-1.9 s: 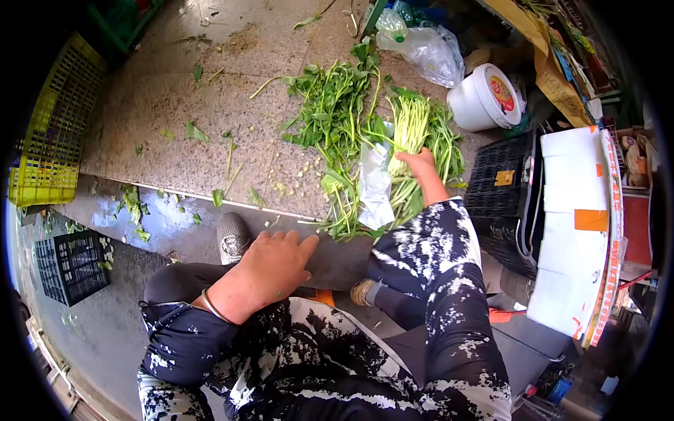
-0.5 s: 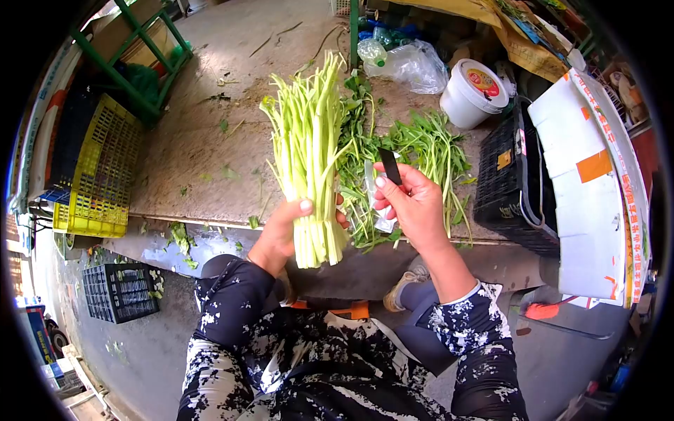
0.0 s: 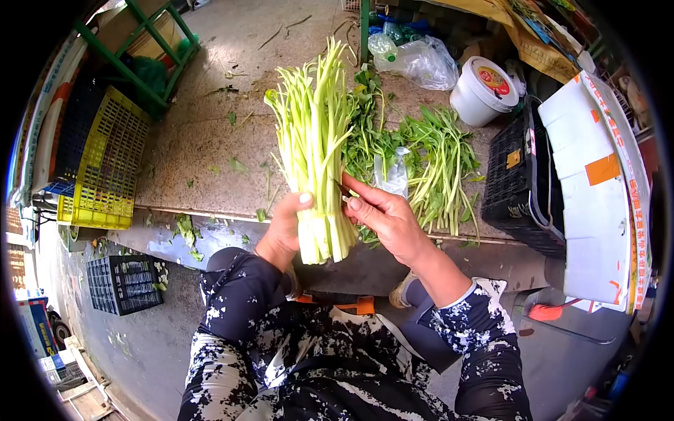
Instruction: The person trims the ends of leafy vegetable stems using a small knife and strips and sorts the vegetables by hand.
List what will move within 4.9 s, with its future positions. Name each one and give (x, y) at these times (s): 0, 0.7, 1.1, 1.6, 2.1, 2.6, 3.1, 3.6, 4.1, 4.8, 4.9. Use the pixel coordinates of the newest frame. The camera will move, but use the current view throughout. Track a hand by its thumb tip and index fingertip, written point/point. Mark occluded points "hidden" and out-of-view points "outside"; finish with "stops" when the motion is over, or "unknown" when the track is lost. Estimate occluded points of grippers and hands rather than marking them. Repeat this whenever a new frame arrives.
bunch of pale green vegetable stems: (315, 160) (309, 153) (309, 154) (328, 161) (335, 158) (327, 149) (333, 145) (338, 137) (343, 140) (358, 146) (354, 143)
small knife with red handle and black blade: (349, 193) (351, 195) (350, 192) (371, 177) (362, 193) (354, 172) (346, 166) (357, 161) (364, 174) (373, 146) (401, 130)
left hand: (308, 194)/(341, 177) (320, 196)/(342, 175) (317, 191)/(339, 176) (331, 218)/(346, 189) (349, 216)/(341, 181) (347, 206)/(327, 168) (350, 202)/(320, 170) (346, 200)/(314, 163) (347, 207)/(320, 171) stops
right hand: (353, 200)/(342, 175) (356, 200)/(346, 178) (360, 204)/(353, 181) (374, 186)/(361, 164) (352, 197)/(353, 164) (354, 178)/(349, 159) (343, 174)/(351, 151) (352, 164)/(355, 148) (351, 178)/(366, 140) (371, 157)/(372, 130) (396, 138)/(400, 110)

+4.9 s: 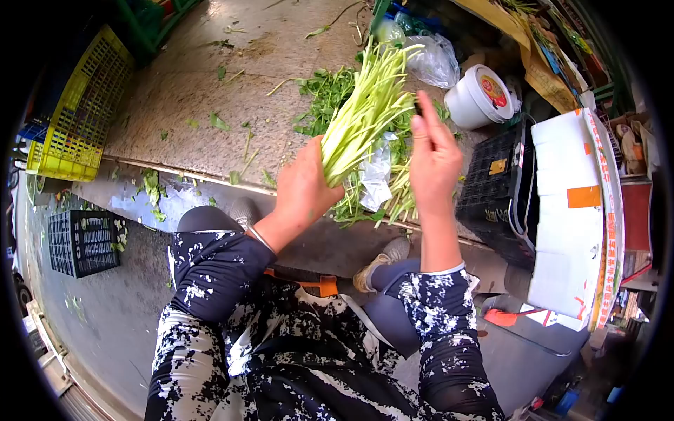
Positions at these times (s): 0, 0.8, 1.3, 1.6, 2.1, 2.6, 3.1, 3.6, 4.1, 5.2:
bunch of pale green vegetable stems: (360, 116) (337, 116) (344, 117) (373, 127) (354, 138) (366, 150) (370, 158) (373, 160) (375, 160) (376, 166)
small knife with red handle and black blade: (419, 113) (408, 129) (401, 140) (411, 123) (440, 153) (440, 146) (440, 169) (441, 153) hidden (456, 201)
left hand: (335, 179)/(322, 136) (332, 176)/(310, 136) (340, 178)/(318, 144) (342, 190)/(328, 141) (345, 205)/(352, 167) (345, 224)/(355, 175) (339, 223)/(350, 173) (331, 220)/(345, 168) (326, 224)/(336, 176) (323, 222)/(332, 179)
right hand: (412, 119)/(424, 94) (397, 147)/(416, 120) (391, 139)/(408, 110) (411, 125)/(417, 106) (431, 143)/(440, 120) (431, 147)/(436, 123) (438, 167)/(437, 128) (440, 166)/(445, 140) (451, 161)/(441, 135) (447, 157)/(437, 154)

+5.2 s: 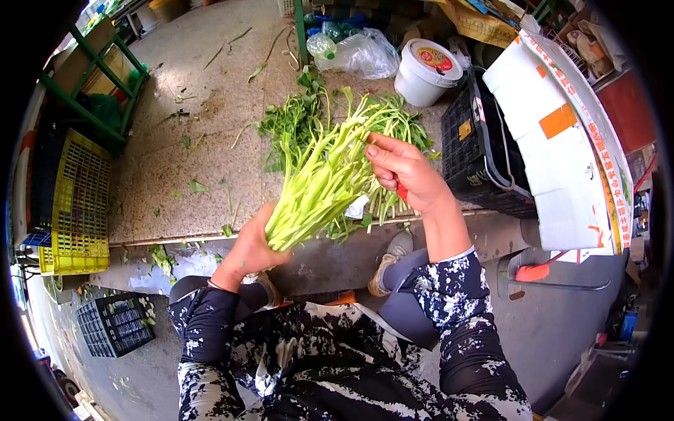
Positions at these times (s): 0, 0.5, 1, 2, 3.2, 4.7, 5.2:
bunch of pale green vegetable stems: (321, 181) (322, 184) (318, 197) (305, 197) (318, 202) (274, 171) (280, 170)
small knife with red handle and black blade: (398, 185) (406, 190) (409, 188) (414, 185) (378, 178) hidden (307, 177)
left hand: (293, 246)/(287, 207) (290, 263)/(288, 209) (292, 264)/(295, 216) (287, 270)/(291, 222) (280, 264)/(280, 227) (295, 201)/(285, 175) (303, 204)/(284, 171)
right hand: (370, 149)/(363, 149) (378, 166)/(372, 166) (382, 169)/(375, 176) (394, 146)/(376, 136) (368, 184)/(362, 147) (323, 172)/(320, 153) (304, 185)/(303, 164)

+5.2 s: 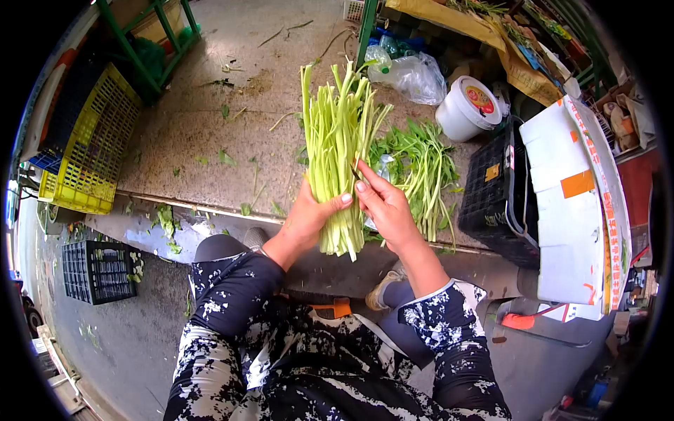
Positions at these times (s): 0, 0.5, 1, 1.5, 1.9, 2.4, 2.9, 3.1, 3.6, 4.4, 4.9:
bunch of pale green vegetable stems: (337, 163) (330, 166) (320, 161) (321, 155) (307, 163) (337, 169) (340, 170) (341, 172) (349, 173) (351, 169) (339, 180)
small knife with red handle and black blade: (361, 177) (384, 184) (364, 220) (353, 186) (353, 181) (352, 176) (351, 170) (353, 172) (362, 168) (377, 163) (378, 160)
left hand: (353, 200)/(338, 165) (348, 202)/(333, 167) (340, 195)/(321, 163) (331, 192)/(311, 153) (325, 176)/(318, 159) (338, 189)/(340, 176) (337, 191)/(336, 175) (338, 192)/(338, 178) (347, 198)/(340, 174) (338, 199)/(328, 168) (326, 188)/(333, 183)
right hand: (359, 184)/(358, 165) (364, 181)/(366, 177) (365, 193)/(352, 179) (348, 190)/(349, 171) (385, 181)/(383, 158) (354, 171)/(348, 161) (351, 172)/(351, 157) (353, 180)/(350, 163) (375, 170)/(371, 155) (374, 172)/(379, 157) (364, 218)/(350, 185)

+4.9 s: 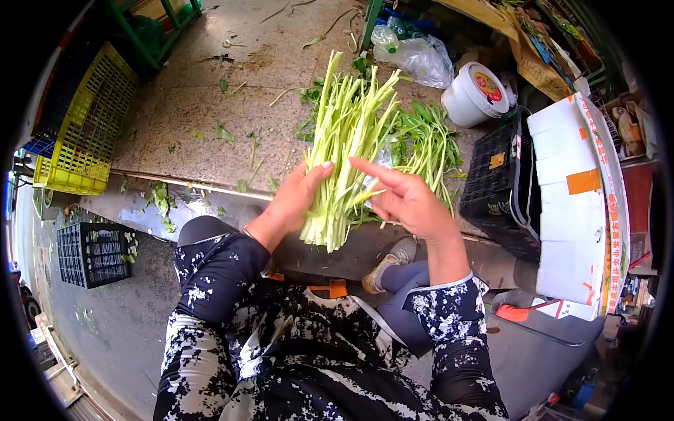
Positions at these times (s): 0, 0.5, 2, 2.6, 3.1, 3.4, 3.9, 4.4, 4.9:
bunch of pale green vegetable stems: (342, 156) (350, 156) (340, 157) (350, 161) (347, 154) (344, 156) (341, 157) (365, 141) (357, 146)
small knife with red handle and black blade: (385, 136) (387, 132) (382, 140) (416, 154) (448, 168) (397, 168) (378, 187) (380, 183) (380, 153)
left hand: (329, 164)/(335, 160) (338, 170)/(342, 159) (345, 188)/(341, 161) (344, 204)/(343, 167) (343, 189)/(334, 159) (340, 171)/(339, 159) (336, 171)/(336, 160) (337, 181)/(329, 151) (348, 175)/(341, 155)
right hand: (369, 197)/(355, 161) (381, 144)/(383, 122) (377, 145)/(382, 123) (405, 135)/(409, 109) (477, 144)/(435, 121) (391, 150)/(375, 136) (376, 152)/(363, 135) (379, 155)/(367, 141) (385, 161)/(383, 140)

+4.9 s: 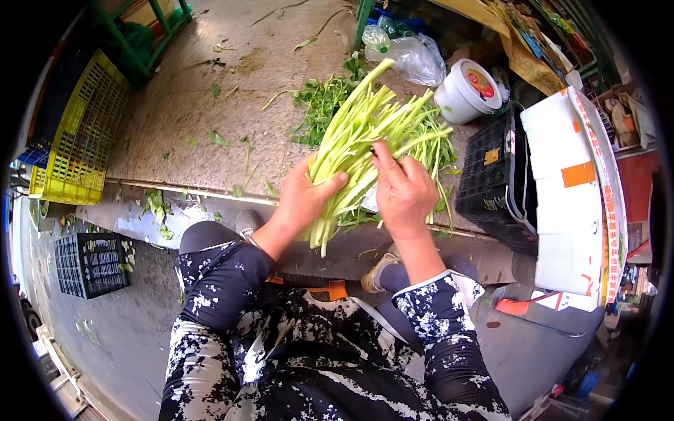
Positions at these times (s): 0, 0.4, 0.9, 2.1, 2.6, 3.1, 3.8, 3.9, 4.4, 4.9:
bunch of pale green vegetable stems: (353, 147) (345, 156) (341, 157) (342, 166) (331, 166) (319, 157) (364, 155) (388, 167) (425, 173) (330, 225)
small knife with red handle and black blade: (376, 154) (394, 164) (401, 160) (448, 139) hidden hidden (376, 196) (379, 206) (385, 216) (393, 229)
left hand: (344, 176)/(337, 157) (346, 185)/(334, 160) (343, 185)/(331, 161) (341, 192)/(332, 173) (317, 157)/(332, 160) (296, 147)/(320, 148) (335, 180)/(345, 157) (327, 183)/(348, 160) (303, 176)/(308, 188) (317, 153)/(343, 165)
right hand: (381, 162)/(379, 141) (409, 141)/(381, 126) (413, 136)/(393, 123) (445, 145)/(453, 123) (410, 152)/(413, 129) (341, 202)/(333, 179) (389, 162)/(366, 163) (396, 159)/(377, 156) (452, 159)/(424, 140) (374, 231)/(376, 185)

